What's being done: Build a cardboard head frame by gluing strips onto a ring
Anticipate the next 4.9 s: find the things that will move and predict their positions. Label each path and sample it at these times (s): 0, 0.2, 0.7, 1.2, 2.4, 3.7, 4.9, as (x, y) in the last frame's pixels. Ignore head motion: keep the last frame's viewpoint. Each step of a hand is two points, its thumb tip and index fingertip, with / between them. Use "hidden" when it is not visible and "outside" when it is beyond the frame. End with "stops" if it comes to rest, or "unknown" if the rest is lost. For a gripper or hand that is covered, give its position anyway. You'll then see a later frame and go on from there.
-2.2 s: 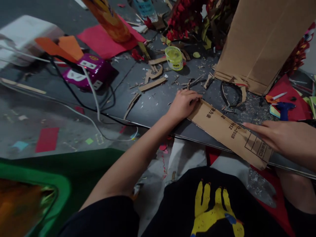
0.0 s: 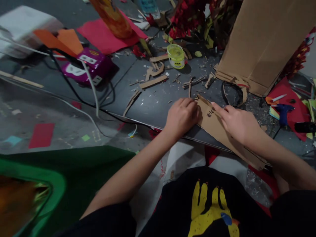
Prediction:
printed cardboard sheet: (227, 137) (227, 137) (227, 137) (227, 137) (224, 135) (243, 136) (243, 136)
red utility knife: (222, 110) (208, 104) (209, 102) (209, 106) (261, 136) (267, 137) (267, 137)
narrow cardboard strip: hidden hidden hidden hidden hidden (245, 131) (239, 102)
left hand: (198, 107)/(199, 105) (202, 113)/(200, 108) (202, 113)/(200, 106) (201, 112)/(199, 106) (235, 124)/(235, 123) (249, 139)/(255, 140) (237, 141)/(241, 139)
right hand: (224, 117)/(213, 104) (212, 111)/(204, 99) (212, 111)/(203, 99) (214, 113)/(205, 103) (259, 141)/(257, 129) (261, 151)/(262, 141) (248, 148)/(246, 149)

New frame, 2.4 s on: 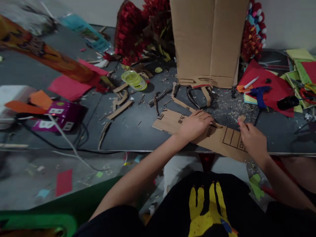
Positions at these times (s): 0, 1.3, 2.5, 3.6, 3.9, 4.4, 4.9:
narrow cardboard strip: hidden (202, 130) (195, 102) (183, 119) (171, 137) (180, 129) (180, 130)
left hand: (210, 123)/(212, 121) (212, 137)/(219, 136) (208, 141)/(210, 138) (214, 140)/(210, 138) (213, 141)/(209, 139) (202, 141)/(201, 136) (194, 133)/(192, 131)
right hand: (243, 131)/(238, 120) (227, 145)/(225, 135) (219, 145)/(222, 146) (214, 149)/(215, 149) (213, 151)/(215, 152) (211, 156)/(212, 155) (208, 158)/(207, 158)

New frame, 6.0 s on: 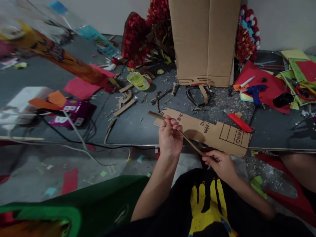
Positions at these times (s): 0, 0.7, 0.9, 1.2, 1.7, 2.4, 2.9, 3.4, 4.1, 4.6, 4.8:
printed cardboard sheet: (203, 130) (203, 130) (203, 130) (203, 130) (203, 130) (203, 130) (203, 130) (203, 130) (188, 135) (179, 128) (171, 118)
narrow cardboard strip: (182, 133) (185, 136) (185, 137) (187, 139) (195, 136) (198, 138) (228, 117) (233, 118) (241, 104) (230, 102) (236, 101)
left hand: (169, 112)/(168, 118) (165, 109)/(165, 113) (166, 109)/(168, 114) (166, 109)/(172, 115) (162, 113)/(169, 114) (202, 141)/(203, 141) (195, 102)/(194, 100) (201, 98)/(197, 95) (192, 124)/(192, 124) (180, 116)/(180, 118) (174, 108)/(174, 109)
right hand: (203, 158)/(202, 159) (203, 159)/(203, 159) (203, 160)/(202, 161) (206, 160)/(206, 161) (221, 152)/(219, 153) (224, 156)/(216, 153) (238, 143)/(237, 139) (241, 140)/(240, 136) (246, 127)/(246, 124) (235, 125)/(234, 122) (239, 121)/(239, 118)

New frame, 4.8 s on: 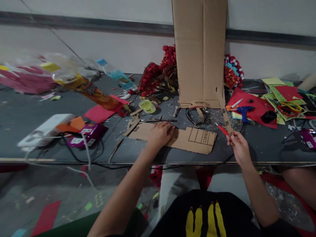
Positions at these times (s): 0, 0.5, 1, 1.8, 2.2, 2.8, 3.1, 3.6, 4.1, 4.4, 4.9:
narrow cardboard strip: (226, 118) (229, 125) (231, 138) (218, 142) (210, 147) (213, 147) (213, 147) (208, 152) (209, 150) (209, 153) (217, 159)
black and cardboard ring frame: (197, 115) (197, 114) (202, 123) (202, 130) (205, 137) (203, 138) (203, 138) (204, 144) (207, 143) (208, 144) (214, 147)
left hand: (174, 128)/(174, 129) (200, 102)/(199, 107) (196, 126)/(191, 127) (198, 129)/(193, 130) (201, 135)/(193, 136) (200, 141)/(198, 143) (200, 142)/(199, 145) (199, 145)/(198, 141) (200, 139)/(201, 136) (200, 145)/(200, 140) (198, 151)/(199, 147)
right hand: (231, 136)/(231, 134) (235, 146)/(235, 144) (249, 148)/(248, 148) (231, 152)/(230, 151) (217, 156)/(216, 160) (221, 156)/(217, 154) (221, 157)/(218, 154) (213, 163)/(207, 148) (213, 161)/(213, 164) (214, 164)/(212, 166) (222, 162)/(215, 168)

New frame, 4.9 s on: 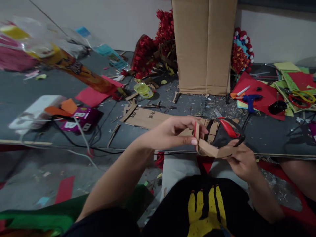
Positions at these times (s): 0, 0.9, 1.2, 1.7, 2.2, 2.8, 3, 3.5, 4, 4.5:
red utility knife: (227, 126) (227, 126) (227, 126) (227, 126) (227, 126) (227, 126) (222, 124) (241, 123) (206, 132) (210, 135)
narrow cardboard strip: (220, 151) (236, 140) (225, 146) (222, 143) (212, 136) (202, 126) (199, 125) (200, 124) stops
black and cardboard ring frame: (218, 138) (214, 161) (206, 148) (201, 138) (181, 122) (158, 115) stops
left hand: (201, 143)/(202, 139) (196, 175)/(205, 185) (192, 169)/(189, 168) (191, 152)/(187, 150) (178, 132)/(173, 128) (194, 131)/(198, 128) (189, 128)/(192, 126) (194, 127)/(195, 127) (200, 127)/(200, 127) (200, 128)/(201, 128)
right hand: (225, 154)/(218, 160) (231, 151)/(220, 155) (226, 152)/(218, 158) (220, 147)/(216, 154) (215, 137)/(211, 136) (210, 126)/(204, 125) (222, 127)/(224, 120) (240, 128)/(240, 118) (213, 141)/(209, 129) (214, 144)/(208, 130)

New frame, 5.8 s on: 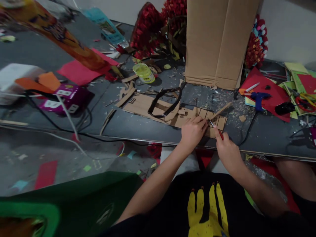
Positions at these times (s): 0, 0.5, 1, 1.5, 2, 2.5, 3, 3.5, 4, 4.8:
red utility knife: (219, 132) (219, 133) (217, 130) (233, 116) (239, 122) stops
narrow cardboard strip: (206, 121) (204, 123) (194, 122) (200, 134) (212, 137) (218, 128) (214, 129) (215, 132) (214, 135) (216, 138)
black and cardboard ring frame: (166, 103) (166, 103) (166, 103) (166, 103) (166, 103) (154, 95) (205, 118) (211, 121) (215, 124) (213, 127)
left hand: (206, 122)/(205, 124) (205, 121)/(205, 123) (198, 122)/(199, 120) (207, 134)/(210, 134) (210, 136)/(210, 135) (172, 107)/(172, 101) (187, 111)/(186, 111) (204, 125)/(200, 116) (206, 128)/(198, 132) (206, 134)/(199, 135)
right hand: (220, 141)/(213, 127) (221, 142)/(214, 128) (220, 139)/(216, 127) (231, 121)/(233, 113) (220, 135)/(216, 134) (230, 135)/(230, 134) (225, 136)/(226, 135) (223, 138)/(224, 137) (223, 139)/(223, 139) (226, 141)/(226, 141)

